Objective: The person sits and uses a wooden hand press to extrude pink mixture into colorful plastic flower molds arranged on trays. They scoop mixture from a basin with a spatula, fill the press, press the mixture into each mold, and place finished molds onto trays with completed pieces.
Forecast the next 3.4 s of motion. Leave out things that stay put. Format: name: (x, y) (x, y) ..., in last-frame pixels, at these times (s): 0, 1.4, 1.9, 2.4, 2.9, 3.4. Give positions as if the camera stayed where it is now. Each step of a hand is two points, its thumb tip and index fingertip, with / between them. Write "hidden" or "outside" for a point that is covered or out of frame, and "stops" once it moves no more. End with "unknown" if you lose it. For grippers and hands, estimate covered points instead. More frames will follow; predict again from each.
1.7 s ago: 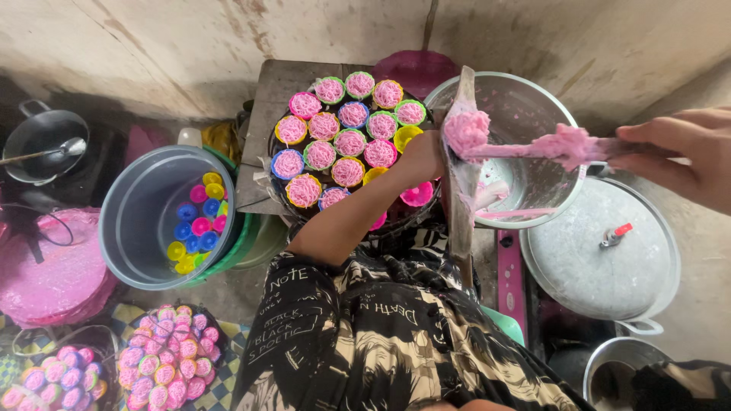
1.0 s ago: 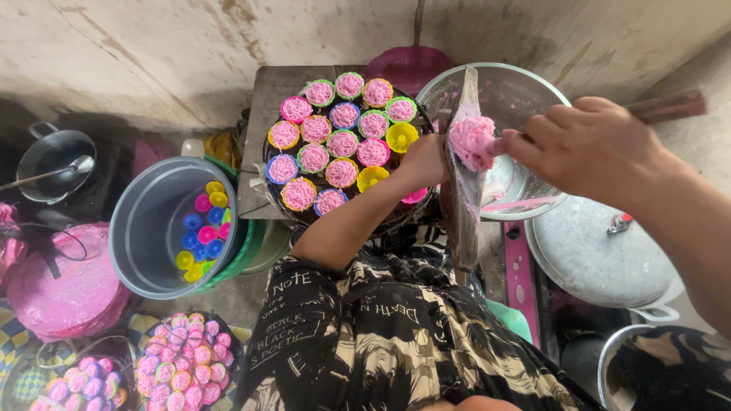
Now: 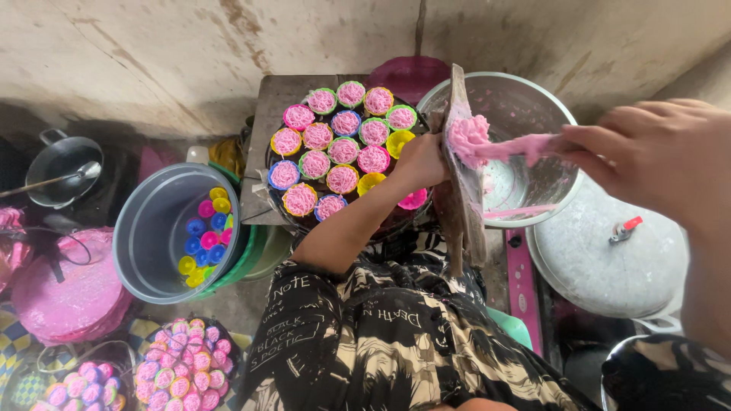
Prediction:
wooden press half with metal barrel: (463, 148) (479, 165) (441, 146) (339, 131) (381, 190) (396, 186)
wooden press half with white plunger: (449, 200) (464, 188) (456, 211) (421, 184) (481, 143) (430, 153)
wooden spatula: (543, 146) (530, 151) (512, 163) (498, 213) hidden hidden
left hand: (457, 162)/(447, 148) (468, 164)/(464, 159) (439, 158)/(435, 146) (383, 155)/(380, 130) (394, 209)/(398, 164) (392, 205)/(390, 177)
right hand: (575, 152)/(582, 135) (537, 167)/(551, 157) (536, 183)/(543, 173) (514, 187)/(511, 178) (492, 188)/(471, 145) (441, 224)/(444, 146)

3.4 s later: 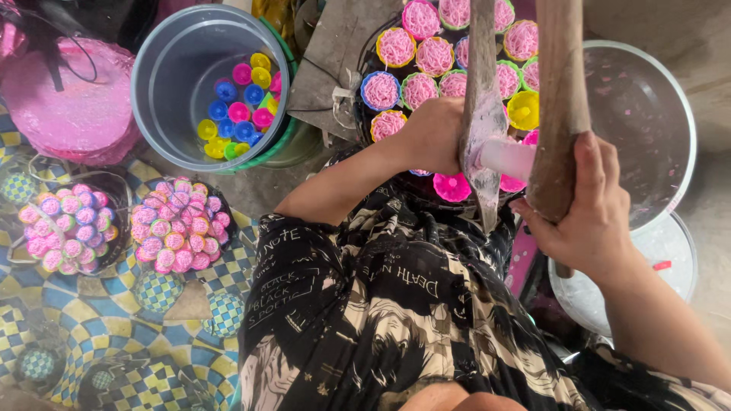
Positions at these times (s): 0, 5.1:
wooden press half with metal barrel: (482, 143) (552, 167)
wooden press half with white plunger: (560, 131) (586, 159)
left hand: (468, 161)/(481, 129) (490, 128)/(521, 104)
right hand: (518, 207)/(593, 136) (623, 231)/(587, 234)

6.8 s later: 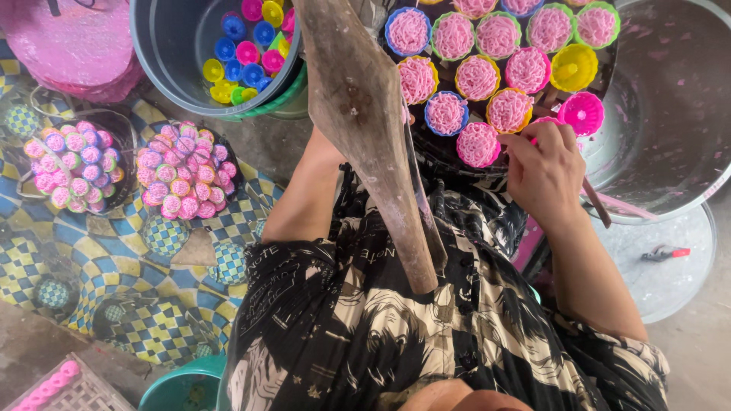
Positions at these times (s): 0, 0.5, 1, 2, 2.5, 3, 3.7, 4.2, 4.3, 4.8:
wooden press half with metal barrel: (411, 154) (606, 62) (542, 63) outside outside outside (355, 2) (366, 40) (455, 68) (578, 113)
wooden press half with white plunger: (358, 108) (686, 31) (729, 229) (510, 47) (450, 56) (476, 73) (513, 94) (487, 125) (505, 145) (533, 138)
wooden spatula: (593, 196) (593, 196) (593, 196) (535, 169) (553, 157) (527, 176) (503, 189) (633, 183) (692, 178) (691, 181)
left hand: (389, 119)/(385, 78) (558, 109)/(558, 92) (520, 96)/(531, 66) (422, 33)/outside (351, 36)/outside (385, 57)/(379, 23) (412, 88)/(425, 47) (435, 102)/(443, 66) (474, 109)/(485, 72) (562, 131)/(582, 100)
right hand: (514, 148)/(505, 139) (635, 42)/outside (704, 173)/(730, 162) (547, 180)/(543, 179) (559, 163)/(552, 156) (520, 181)/(526, 182) (492, 208)/(500, 206) (646, 219)/(633, 211) (698, 221)/(684, 202) (707, 214)/(702, 186)

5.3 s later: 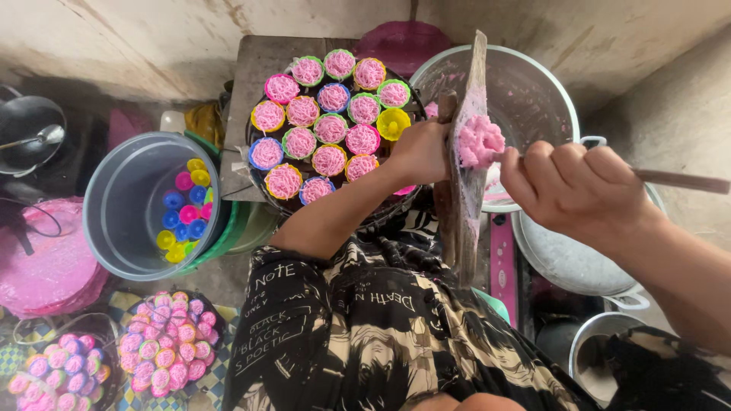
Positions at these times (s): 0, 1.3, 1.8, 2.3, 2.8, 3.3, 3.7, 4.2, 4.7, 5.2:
wooden press half with metal barrel: (471, 148) (455, 134) (465, 141) (471, 123) (442, 115) (430, 109) (400, 101) (332, 104) (381, 163) (343, 196)
wooden press half with white plunger: (445, 188) (449, 186) (447, 180) (459, 170) (464, 190) (449, 188) (432, 180) (427, 184) (497, 129) (355, 170)
wooden spatula: (594, 170) (566, 130) (577, 153) (491, 125) (509, 157) (507, 167) (518, 148) (498, 200) stops
left hand: (456, 161)/(455, 142) (451, 149)/(447, 136) (452, 153)/(448, 140) (459, 128)/(453, 116) (439, 131)/(431, 119) (430, 125)/(427, 122) (418, 126)/(421, 106) (370, 137)/(373, 107) (384, 185)/(383, 153) (361, 224)/(353, 191)
right hand: (525, 155)/(530, 143) (615, 148)/(631, 120) (510, 151)/(514, 137) (517, 151)/(520, 137) (526, 168)/(535, 156) (527, 169)/(533, 154) (537, 162)/(541, 149) (506, 181)/(434, 194) (478, 181)/(515, 91) (375, 253)/(376, 185)

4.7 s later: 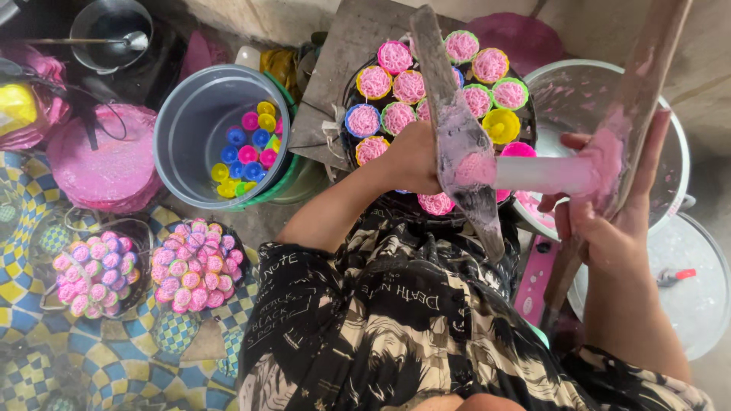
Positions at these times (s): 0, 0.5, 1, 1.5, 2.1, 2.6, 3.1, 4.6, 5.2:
wooden press half with metal barrel: (466, 162) (415, 183) (207, 175) (261, 198) (275, 209) (273, 198) (278, 194) (285, 184) (289, 183)
wooden press half with white plunger: (617, 166) (453, 165) (261, 228) (247, 236) (261, 258) (293, 257) (295, 251) (309, 244) (309, 243)
pink plastic flower mold: (517, 155) (517, 155) (517, 155) (517, 155) (517, 155) (407, 196) hidden (422, 198) (413, 182)
left hand: (461, 184)/(471, 153) (423, 214)/(426, 181) (301, 207)/(279, 181) (304, 205)/(288, 189) (324, 252)/(322, 234) (336, 256)/(337, 235) (339, 251)/(340, 230) (348, 245)/(349, 222) (349, 249)/(350, 223)
right hand: (580, 213)/(648, 130) (440, 250)/(479, 188) (537, 107)/(538, 109) (521, 150)/(514, 168) (504, 225)/(494, 229) (403, 229)/(415, 186) (388, 224)/(400, 185) (443, 212)/(453, 166) (418, 217)/(429, 173)

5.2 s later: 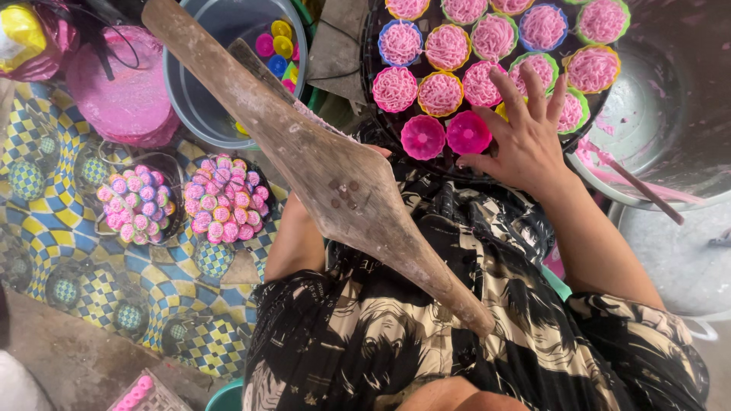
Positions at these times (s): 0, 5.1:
wooden press half with metal barrel: (318, 120) (587, 101)
wooden press half with white plunger: (340, 186) (632, 94)
left hand: (382, 194)/(383, 166) outside
right hand: (461, 163)/(479, 111) (683, 167)/(616, 184)

